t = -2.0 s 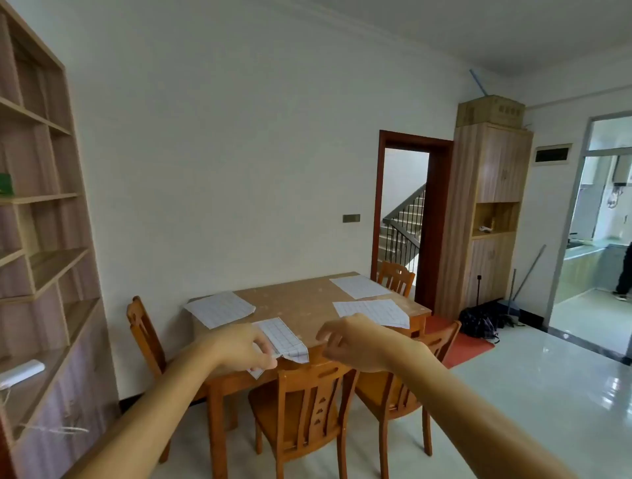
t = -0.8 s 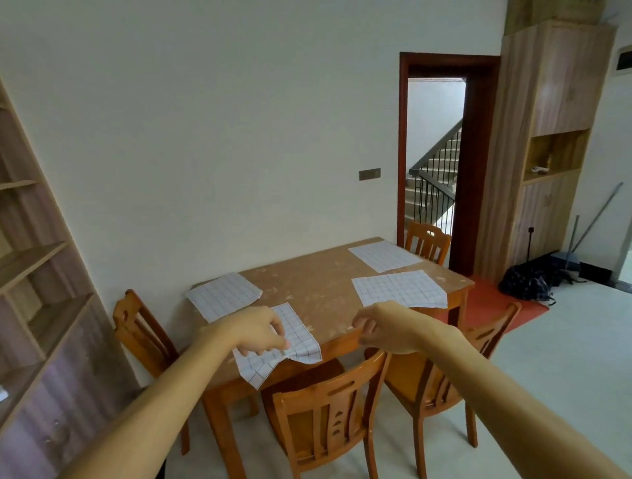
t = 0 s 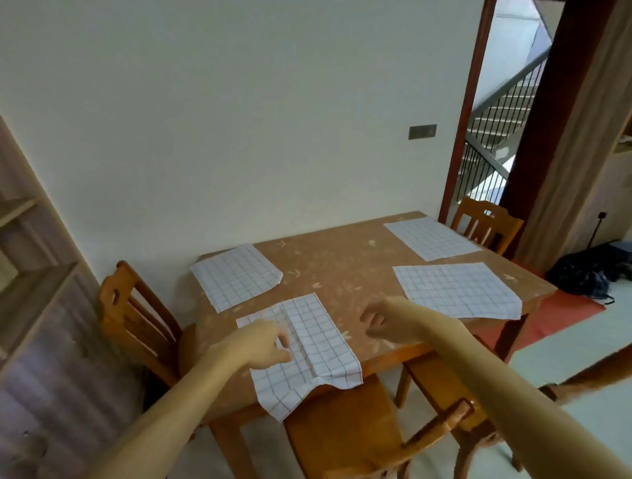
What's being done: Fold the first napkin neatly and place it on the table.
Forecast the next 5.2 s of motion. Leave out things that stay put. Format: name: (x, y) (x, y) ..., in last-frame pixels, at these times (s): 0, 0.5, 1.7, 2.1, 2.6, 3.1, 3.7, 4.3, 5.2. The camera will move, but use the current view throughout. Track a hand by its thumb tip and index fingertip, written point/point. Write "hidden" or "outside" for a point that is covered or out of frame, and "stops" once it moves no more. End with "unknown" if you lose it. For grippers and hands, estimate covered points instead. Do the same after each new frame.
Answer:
white grid-patterned napkin: (301, 350) (301, 350) (297, 347) (299, 333) (304, 299) (270, 283) (299, 262) (296, 262) (283, 263)
left hand: (293, 355)/(288, 345) (294, 347)/(293, 346) (315, 381)/(318, 377) (303, 354)/(303, 357) (295, 290)/(300, 291) (282, 220)/(292, 216) (276, 237)/(279, 197) (270, 205)/(273, 204) (252, 202)/(251, 206)
right hand: (368, 331)/(359, 321) (349, 322)/(344, 319) (351, 361)/(360, 368) (349, 337)/(349, 327) (335, 261)/(333, 251) (279, 235)/(281, 222) (310, 216)/(315, 191) (319, 200)/(319, 213) (314, 204)/(311, 204)

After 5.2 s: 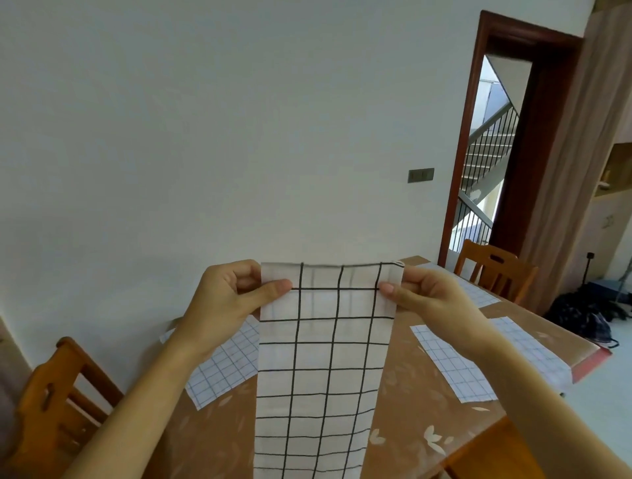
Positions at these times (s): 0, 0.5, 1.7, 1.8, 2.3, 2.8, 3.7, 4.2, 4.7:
white grid-patterned napkin: (322, 370) (308, 370) (313, 361) (312, 358) (319, 355) (311, 354) (334, 357) (301, 356) (306, 355)
left hand: (285, 285)/(278, 288) (266, 287)/(271, 274) (260, 271)/(259, 274) (257, 270)/(262, 268) (249, 275)/(266, 262) (246, 269)/(259, 271) (285, 300)/(285, 290) (265, 277)/(278, 267) (255, 276)/(265, 266)
right hand: (385, 286)/(372, 282) (373, 284)/(363, 286) (371, 289)/(369, 254) (372, 286)/(369, 248) (372, 277)/(367, 245) (374, 273)/(365, 245) (381, 274)/(373, 250) (372, 284)/(357, 268) (370, 277)/(358, 264)

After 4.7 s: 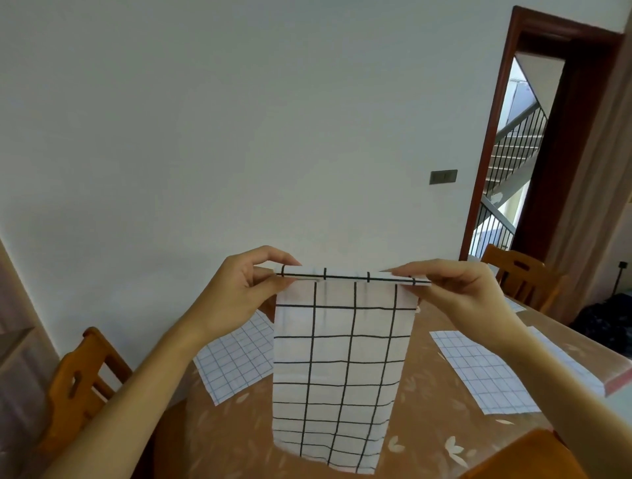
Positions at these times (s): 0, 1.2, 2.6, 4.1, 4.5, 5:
white grid-patterned napkin: (340, 360) (345, 341) (332, 352) (332, 347) (327, 345) (350, 354)
left hand: (287, 277)/(297, 267) (304, 284)/(310, 260) (309, 281)/(311, 250) (305, 290)/(308, 260) (303, 285)/(303, 250) (303, 278)/(312, 267)
right hand: (409, 283)/(396, 269) (403, 284)/(391, 271) (434, 280)/(400, 257) (418, 285)/(391, 269) (398, 296)/(392, 298) (407, 280)/(398, 280)

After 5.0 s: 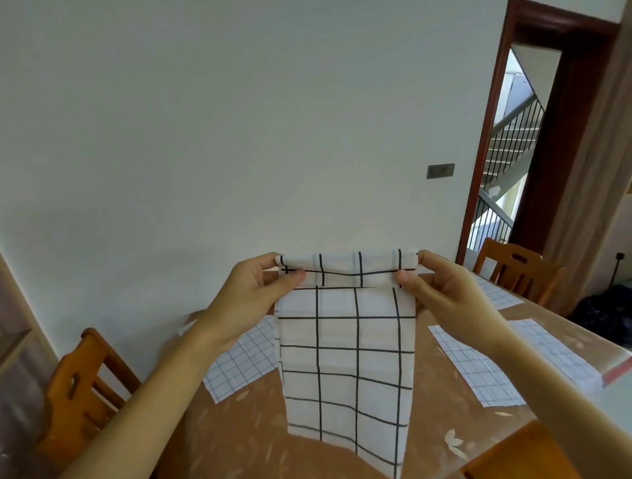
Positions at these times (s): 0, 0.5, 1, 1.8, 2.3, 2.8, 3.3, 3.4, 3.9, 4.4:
white grid-patterned napkin: (347, 351) (344, 347) (334, 333) (346, 330) (340, 337) (334, 328) (337, 325) (347, 317) (340, 320) (350, 323)
left hand: (298, 274)/(307, 264) (279, 243)/(300, 263) (307, 275)/(308, 249) (300, 271)/(304, 263) (305, 288)/(307, 267) (298, 276)/(291, 250) (303, 284)/(303, 270) (304, 289)/(304, 277) (282, 268)/(306, 282) (302, 295)/(307, 277)
right hand: (403, 275)/(394, 275) (410, 282)/(390, 266) (406, 270)/(391, 250) (409, 286)/(390, 271) (416, 287)/(392, 275) (388, 290)/(388, 295) (392, 286)/(381, 277) (398, 281)/(389, 270) (393, 306)/(377, 294) (409, 288)/(395, 290)

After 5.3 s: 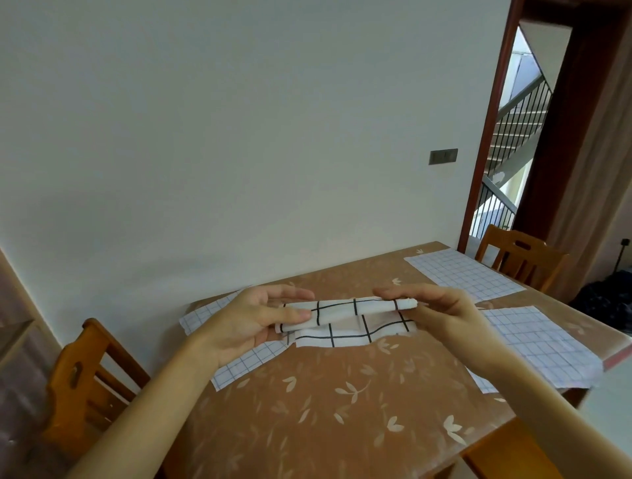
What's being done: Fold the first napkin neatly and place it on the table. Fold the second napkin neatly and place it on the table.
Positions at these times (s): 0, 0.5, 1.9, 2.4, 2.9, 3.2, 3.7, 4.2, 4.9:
white grid-patterned napkin: (348, 322) (343, 350) (353, 424) (353, 453) (348, 466) (352, 465) (352, 464) (349, 467) (357, 464)
left hand: (309, 318)/(315, 301) (332, 357)/(337, 333) (357, 415)/(349, 417) (329, 474)/(324, 454) outside/(314, 454) (344, 472)/(341, 445) outside/(338, 450) outside/(322, 462) outside
right hand: (405, 305)/(385, 297) (375, 348)/(373, 303) (374, 388)/(381, 406) (374, 427)/(377, 428) (364, 438)/(375, 441) (369, 437)/(382, 442) outside/(350, 451) (365, 458)/(367, 440) (350, 466)/(338, 448)

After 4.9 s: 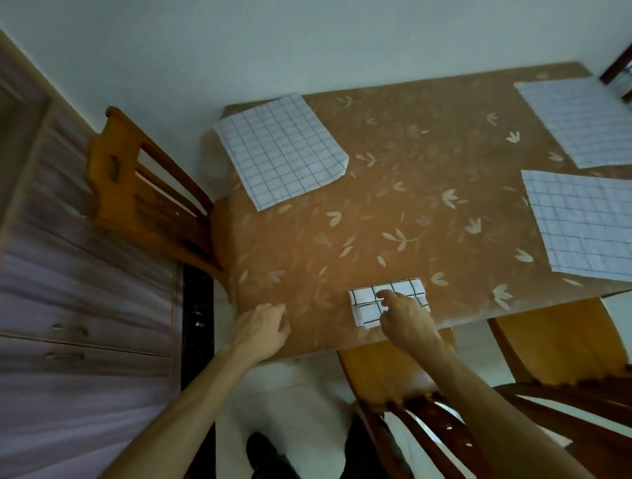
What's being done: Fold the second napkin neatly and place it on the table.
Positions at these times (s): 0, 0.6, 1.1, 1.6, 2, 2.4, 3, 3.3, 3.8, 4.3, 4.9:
white grid-patterned napkin: (281, 150) (281, 150) (281, 150) (281, 150) (281, 150) (279, 155) (285, 155) (301, 115) (282, 25) (265, 71) (261, 66)
left hand: (288, 319)/(282, 320) (125, 329)/(134, 326) (138, 252)/(146, 241) (219, 177)/(226, 173) (277, 134)/(280, 136) (298, 124)/(304, 109) (294, 109)/(293, 107) (302, 77)/(286, 80) outside/(310, 12) outside (271, 22)/(285, 15)
right hand: (390, 312)/(379, 293) (226, 324)/(231, 307) (222, 246)/(228, 237) (277, 179)/(282, 180) (322, 162)/(332, 164) (334, 156)/(348, 156) (339, 144)/(338, 145) (340, 106)/(342, 108) (258, 4)/(285, 3) (287, 23)/outside (294, 33)/outside

